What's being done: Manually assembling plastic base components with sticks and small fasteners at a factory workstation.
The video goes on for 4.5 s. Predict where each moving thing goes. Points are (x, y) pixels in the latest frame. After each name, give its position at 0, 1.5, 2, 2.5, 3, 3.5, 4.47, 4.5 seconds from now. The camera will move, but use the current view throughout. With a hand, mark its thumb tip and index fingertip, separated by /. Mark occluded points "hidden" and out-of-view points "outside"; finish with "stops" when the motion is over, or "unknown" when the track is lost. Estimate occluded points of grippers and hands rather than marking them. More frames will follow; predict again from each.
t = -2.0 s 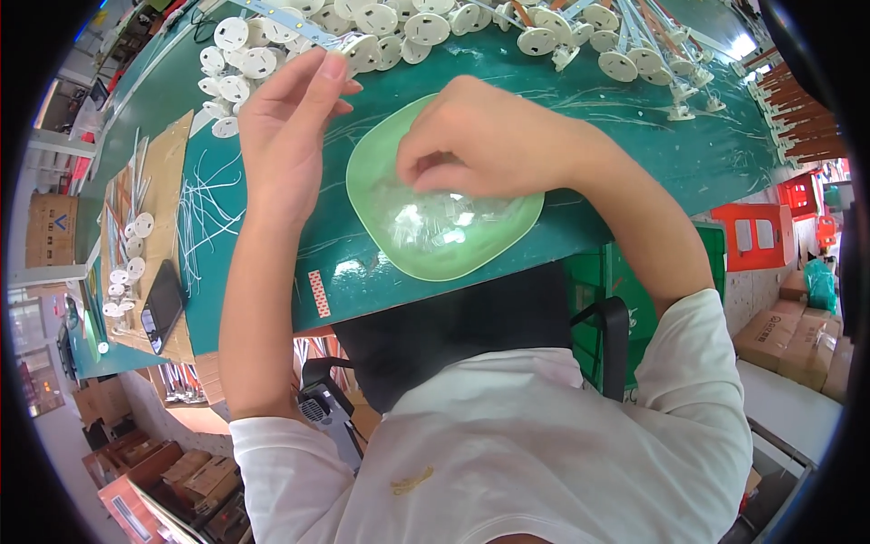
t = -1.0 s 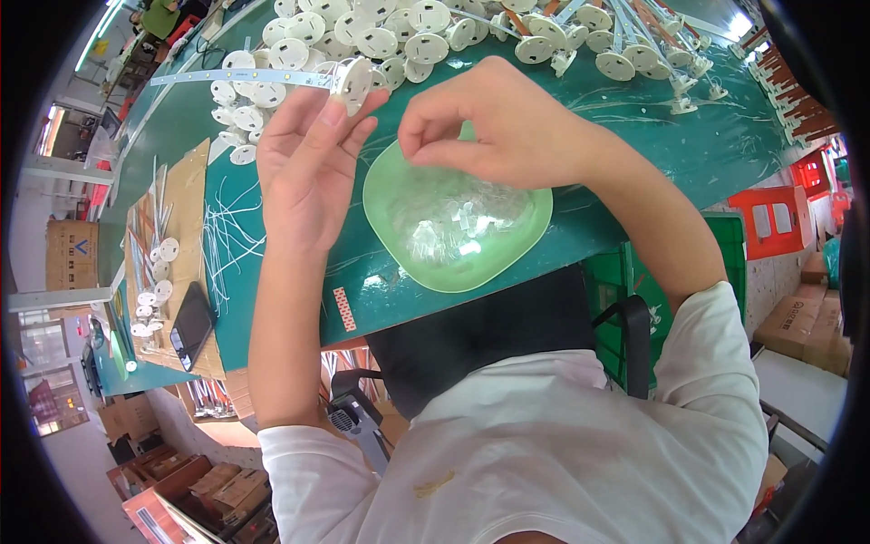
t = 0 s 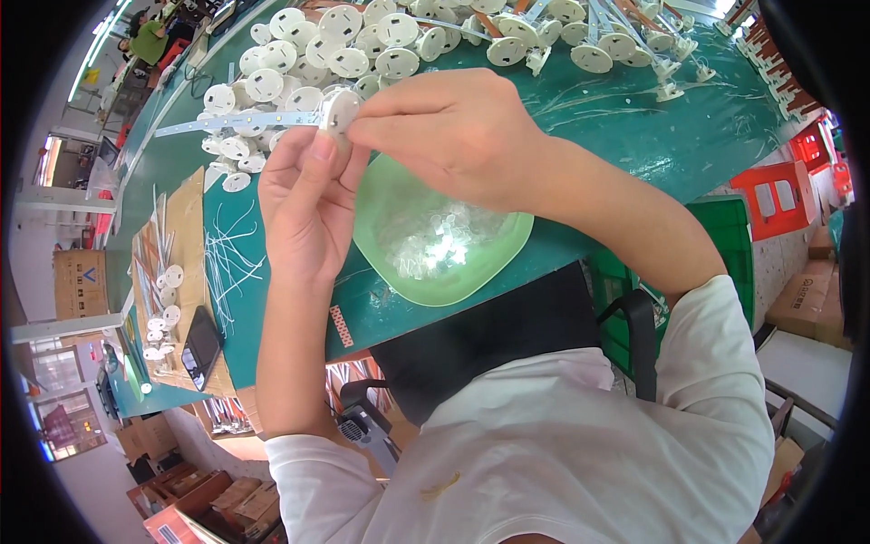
LED strip with round white base: (336, 113) (145, 190) hidden hidden hidden hidden hidden hidden
LED strip with round white base: hidden hidden hidden hidden (178, 162) (362, 135) (368, 157) (367, 151)
left hand: (314, 145)/(320, 124) (148, 194)/(154, 186) (157, 294)/(146, 297) (248, 94)/(230, 84) (186, 143)/(181, 141) (386, 142)/(376, 98) (383, 159)/(373, 122) (382, 158)/(371, 122)
right hand: (388, 148)/(367, 138) (394, 104)/(381, 91) (407, 106)/(420, 110) (384, 131)/(383, 112) (390, 133)/(393, 122) (384, 136)/(371, 105) (387, 154)/(372, 134) (385, 154)/(370, 130)

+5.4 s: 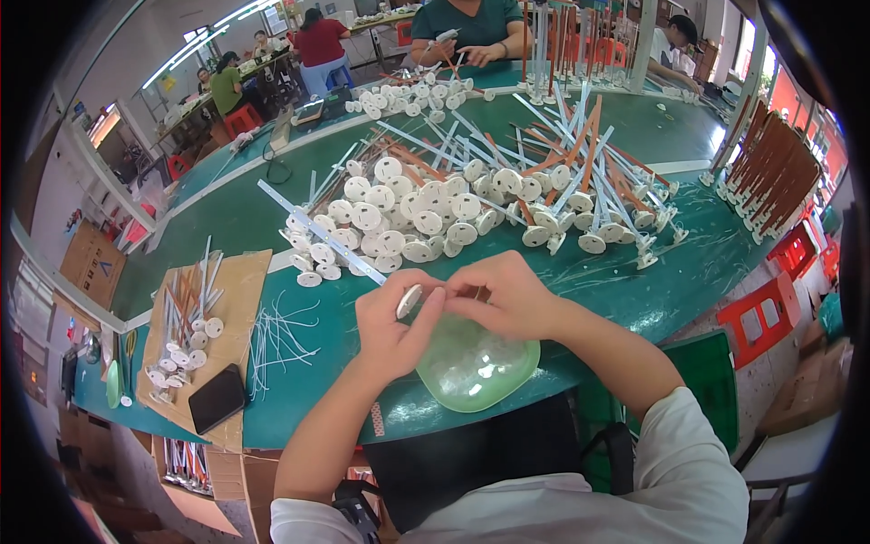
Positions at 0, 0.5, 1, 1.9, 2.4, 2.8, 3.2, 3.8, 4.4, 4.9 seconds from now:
LED strip with round white base: (408, 302) (409, 303) (402, 293) (424, 319) (417, 314) (417, 312) (389, 289) (416, 292) stops
left hand: (435, 291)/(434, 281) (444, 296)/(433, 289) (436, 292)/(423, 283) (451, 309)/(451, 297) (444, 300)/(448, 297) (440, 301)/(444, 296) (419, 298)/(421, 284) (378, 282)/(420, 268) (361, 294)/(418, 258) (333, 302)/(413, 259)
right hand: (451, 308)/(448, 301) (449, 286)/(451, 289) (459, 273)/(459, 271) (460, 303)/(447, 293) (455, 290)/(448, 284) (460, 295)/(454, 285) (453, 296)/(453, 291) (443, 320)/(440, 302) (431, 320)/(428, 304) (434, 320)/(429, 305)

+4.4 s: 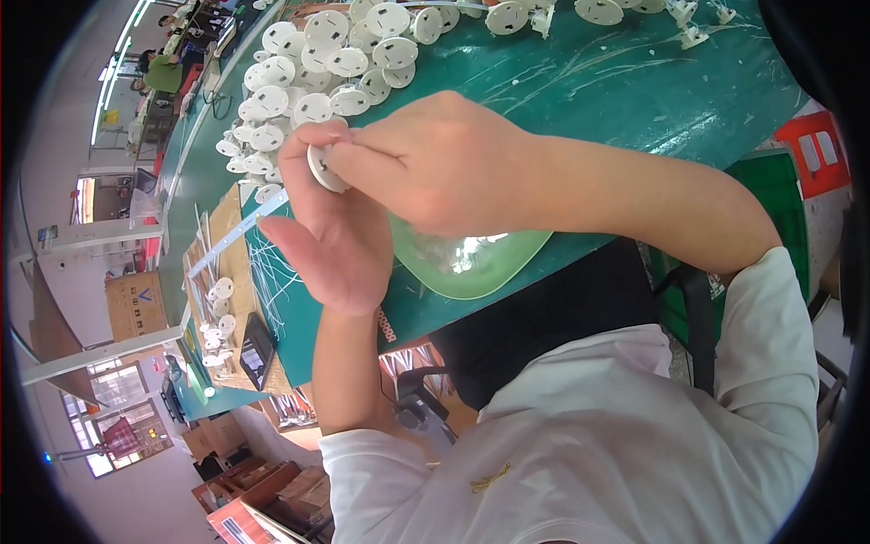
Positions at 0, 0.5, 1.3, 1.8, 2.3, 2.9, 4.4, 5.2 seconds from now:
LED strip with round white base: (324, 167) (320, 173) (306, 181) (168, 293) hidden hidden hidden hidden
LED strip with round white base: hidden hidden hidden hidden hidden (233, 144) (245, 183) (349, 135)
left hand: (234, 226)/(321, 120) (215, 254)/(313, 125) (237, 238)/(323, 128) (175, 291)/(160, 290) (188, 222)/(184, 231) (237, 132)/(235, 128) (267, 196)/(261, 136) (364, 138)/(357, 103)
right hand: (387, 186)/(363, 172) (389, 186)/(364, 171) (377, 183)/(336, 177) (409, 100)/(381, 110) (415, 139)/(439, 138) (395, 147)/(416, 147) (372, 119)/(360, 104) (462, 178)/(445, 164)

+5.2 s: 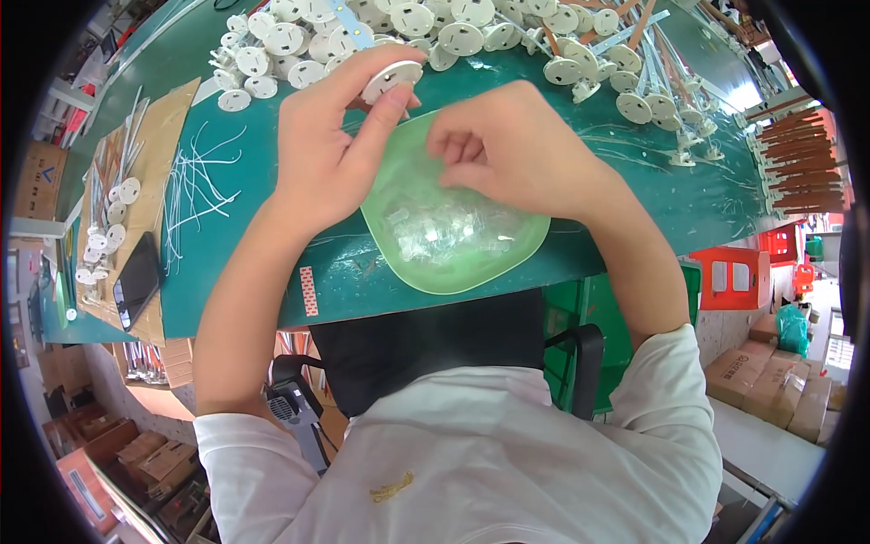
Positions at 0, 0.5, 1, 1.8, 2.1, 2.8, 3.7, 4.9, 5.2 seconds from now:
LED strip with round white base: (390, 82) (387, 90) (375, 98) (385, 91) (395, 89) (394, 98) (383, 92) hidden hidden
left hand: (401, 93)/(420, 59) (415, 119)/(404, 49) (412, 115)/(393, 59) (403, 143)/(401, 23) (398, 128)/(387, 30) (408, 145)/(377, 45) (400, 128)/(374, 47) (192, 57)/(206, 21) (233, 42)/(249, 17)
right hand: (456, 177)/(447, 158) (441, 99)/(455, 71) (459, 83)/(454, 48) (486, 82)/(491, 68) (454, 107)/(461, 93) (443, 129)/(447, 105) (428, 118)/(431, 106) (422, 132)/(422, 111) (420, 146)/(419, 127)

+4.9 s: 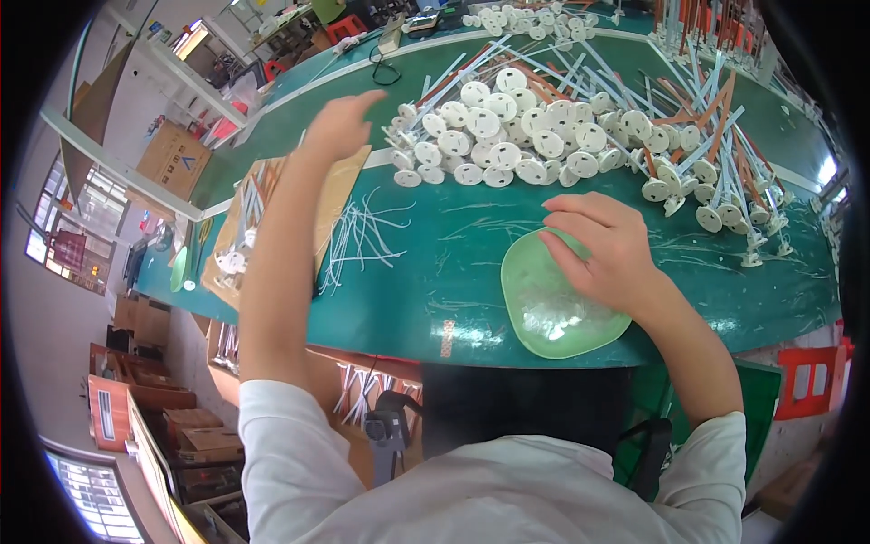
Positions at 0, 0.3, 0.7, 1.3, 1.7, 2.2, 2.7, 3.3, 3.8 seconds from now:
LED strip with round white base: hidden hidden (513, 167) (540, 225) (548, 225) (546, 229) (498, 190) (506, 191) (512, 193)
left hand: (367, 124)/(380, 96) (403, 121)/(416, 102) (518, 185)/(532, 138) (529, 236)/(559, 186) (541, 238)/(570, 200) (541, 230)/(566, 204) (518, 199)/(523, 169) unknown
right hand: (553, 237)/(555, 223) (551, 247)/(552, 235) (554, 214)/(549, 179) (548, 236)/(562, 219) (560, 236)/(567, 224) (558, 236)/(562, 225) (555, 256)/(547, 244) (563, 271)/(558, 259) (563, 243)/(559, 237)

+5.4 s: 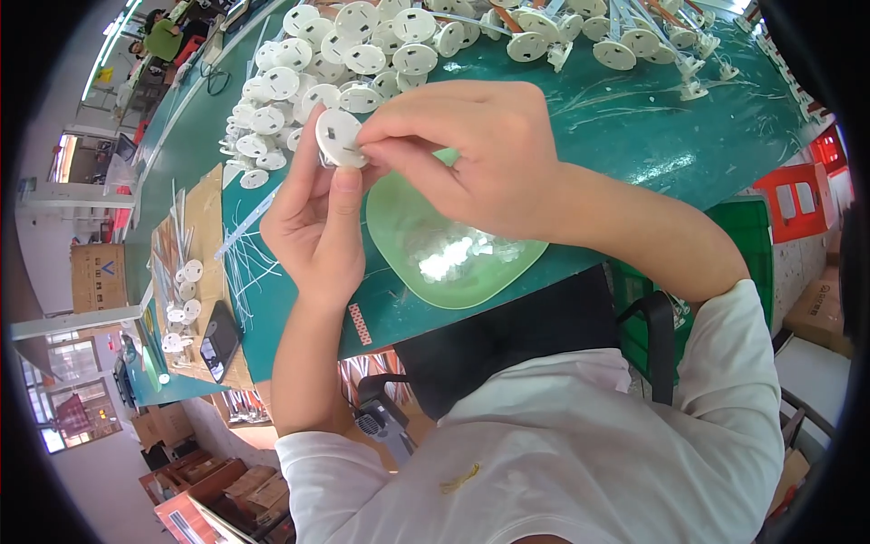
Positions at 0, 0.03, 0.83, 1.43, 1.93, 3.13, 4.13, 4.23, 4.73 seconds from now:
LED strip with round white base: (340, 139) (340, 136) (336, 135) (315, 143) (300, 145) (329, 169) (132, 287) hidden hidden
left hand: (346, 165)/(316, 103) (346, 164)/(317, 103) (329, 168)/(318, 102) (332, 171)/(299, 103) (297, 177)/(275, 106) (344, 202)/(298, 133) (140, 290)/(140, 274) (156, 296)/(147, 269) (183, 154)/(186, 147)
right hand: (380, 148)/(370, 134) (380, 147)/(368, 133) (395, 162)/(370, 143) (386, 138)/(368, 123) (394, 136)/(384, 127) (393, 181)/(375, 172) (402, 158)/(405, 150) (423, 151)/(427, 144) (416, 162)/(422, 155)

